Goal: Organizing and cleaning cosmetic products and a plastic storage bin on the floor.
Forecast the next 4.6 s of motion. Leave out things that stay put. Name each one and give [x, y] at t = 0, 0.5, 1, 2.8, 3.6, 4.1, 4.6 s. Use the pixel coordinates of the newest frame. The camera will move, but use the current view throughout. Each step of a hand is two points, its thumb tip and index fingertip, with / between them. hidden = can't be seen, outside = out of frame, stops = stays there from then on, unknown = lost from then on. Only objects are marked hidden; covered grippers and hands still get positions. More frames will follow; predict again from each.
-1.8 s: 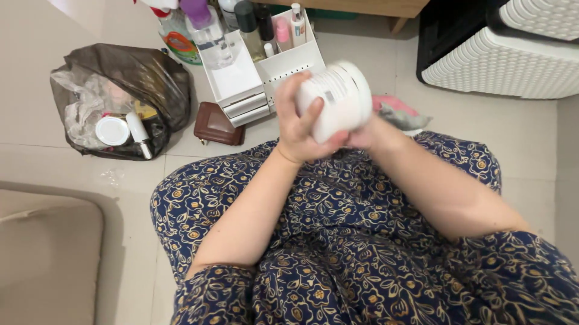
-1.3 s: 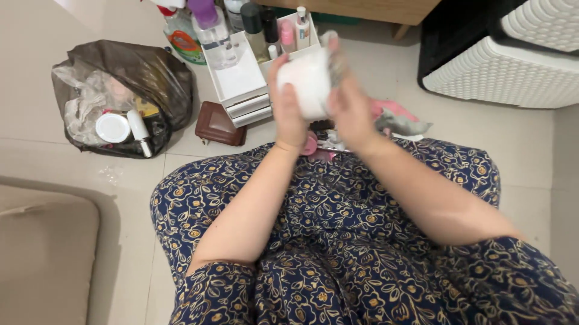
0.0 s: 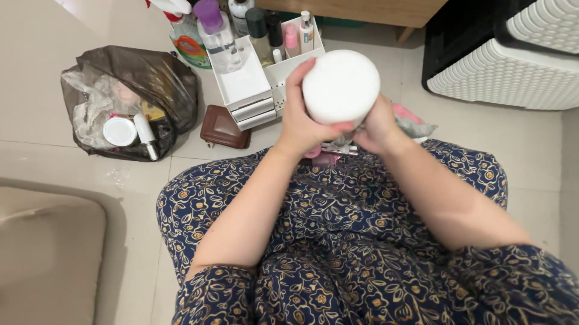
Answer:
white cream jar: [340, 88] [310, 71] [330, 77] [359, 141] [354, 153] [353, 155] [355, 162]
dirty grey wipe: [351, 135] [383, 63] hidden [382, 86] stops
left hand: [339, 116]/[300, 61] [332, 106]/[277, 57] [339, 113]/[296, 44] [353, 128]/[346, 132] [353, 139]/[338, 144] [353, 142]/[338, 139] [354, 145]/[345, 142]
right hand: [364, 78]/[344, 72] [388, 48]/[384, 55] [366, 54]/[355, 54] unknown

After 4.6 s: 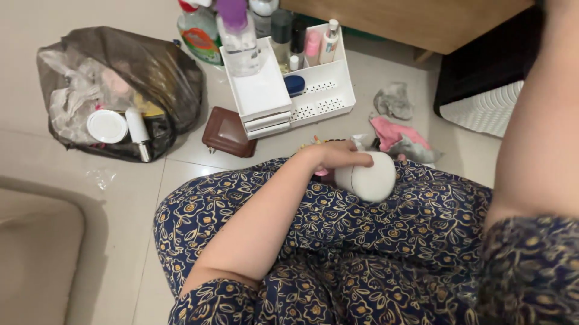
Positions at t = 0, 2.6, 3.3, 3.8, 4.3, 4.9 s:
white cream jar: [366, 176] [348, 117] [160, 184] [153, 195] [143, 212] [143, 212]
dirty grey wipe: [394, 100] [394, 100] [394, 100] [394, 100] [394, 100] [362, 71]
clear jar with yellow label and white lid: hidden [474, 56] [319, 135] [340, 125] [332, 109] [316, 116]
left hand: [369, 161]/[356, 154] [326, 104]/[315, 94] [149, 185]/[161, 185] [146, 162]/[120, 158] [293, 106]/[329, 103] [276, 106]/[314, 104]

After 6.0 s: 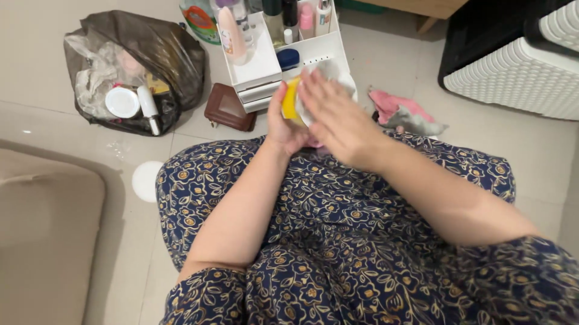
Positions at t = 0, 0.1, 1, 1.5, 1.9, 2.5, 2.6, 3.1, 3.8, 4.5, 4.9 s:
dirty grey wipe: [326, 74] [321, 90] [320, 64] [368, 64] [332, 65] [358, 118] [363, 86] [321, 129] [326, 73] [410, 41] [474, 66]
clear jar with yellow label and white lid: [309, 97] [312, 94] [308, 95] [313, 86] [323, 101] [305, 87] [310, 91] [302, 84] [306, 91] [347, 73] [369, 73]
left hand: [282, 86]/[316, 81] [278, 84]/[312, 78] [277, 85]/[306, 71] [268, 84]/[290, 63] [281, 84]/[317, 77] [266, 83]/[311, 76] [270, 83]/[313, 76] [258, 84]/[298, 68] [271, 100]/[307, 71] [284, 76]/[366, 67] [301, 69]/[310, 50]
right hand: [316, 125]/[306, 87] [318, 134]/[306, 96] [323, 85]/[320, 49] [379, 76]/[371, 58] [353, 78]/[336, 57] [373, 111]/[346, 105] [372, 90]/[347, 77] [354, 119]/[323, 113] [328, 98]/[322, 72] [441, 63]/[375, 54] [498, 63]/[425, 6]

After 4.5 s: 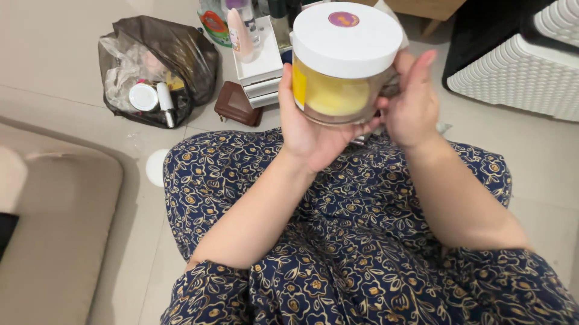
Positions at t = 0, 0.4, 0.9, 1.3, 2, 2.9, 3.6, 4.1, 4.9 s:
dirty grey wipe: [393, 27] [419, 38] [410, 64] [385, 93] [371, 94] [381, 95] [456, 96] [413, 114] [393, 165]
clear jar with yellow label and white lid: [342, 65] [360, 63] [359, 59] [345, 37] [335, 38] [346, 40] [340, 61] [392, 46] [405, 71]
left hand: [283, 67]/[360, 60] [298, 60]/[308, 43] [371, 84]/[319, 22] [278, 34]/[348, 19] [259, 47]/[332, 25] [264, 48]/[342, 24] [295, 41]/[340, 48] [319, 73]/[331, 39] [341, 99]/[331, 37]
right hand: [429, 54]/[370, 49] [474, 47]/outside [483, 50]/outside [452, 62]/[371, 37] [359, 112]/[365, 69] [366, 117]/[370, 83] [448, 100]/[465, 18] [428, 79]/[396, 45] [432, 135]/[377, 111]

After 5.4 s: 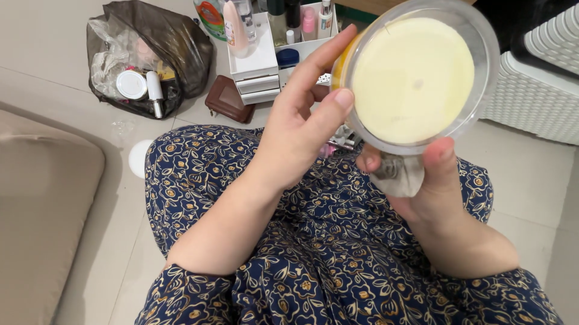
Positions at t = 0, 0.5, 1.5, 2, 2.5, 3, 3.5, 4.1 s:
dirty grey wipe: [396, 175] [396, 177] [397, 175] [426, 120] [453, 115] [297, 137] [306, 150] [298, 144]
clear jar with yellow label and white lid: [415, 76] [415, 77] [415, 79] [425, 49] [323, 96] [311, 80] [275, 66] [234, 118]
left hand: [348, 100]/[343, 41] [348, 102]/[344, 45] [348, 102]/[344, 41] [324, 79]/[327, 30] [267, 70]/[328, 63] [266, 68]/[313, 60] [229, 73]/[277, 52] [243, 162]/[179, 62]
right hand: [453, 145]/[383, 120] [449, 148]/[381, 121] [441, 143]/[385, 120] [387, 121]/[446, 60] [432, 137]/[493, 109] [335, 149]/[309, 145] [333, 143]/[320, 130] [273, 150]/[258, 87]

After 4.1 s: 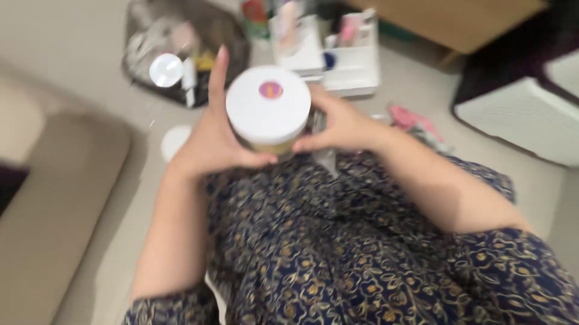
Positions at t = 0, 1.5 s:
dirty grey wipe: [321, 144] outside
clear jar with yellow label and white lid: [270, 113] [178, 105]
left hand: [271, 155]/[223, 55] [242, 95]/[247, 89]
right hand: [298, 148]/[289, 87] outside

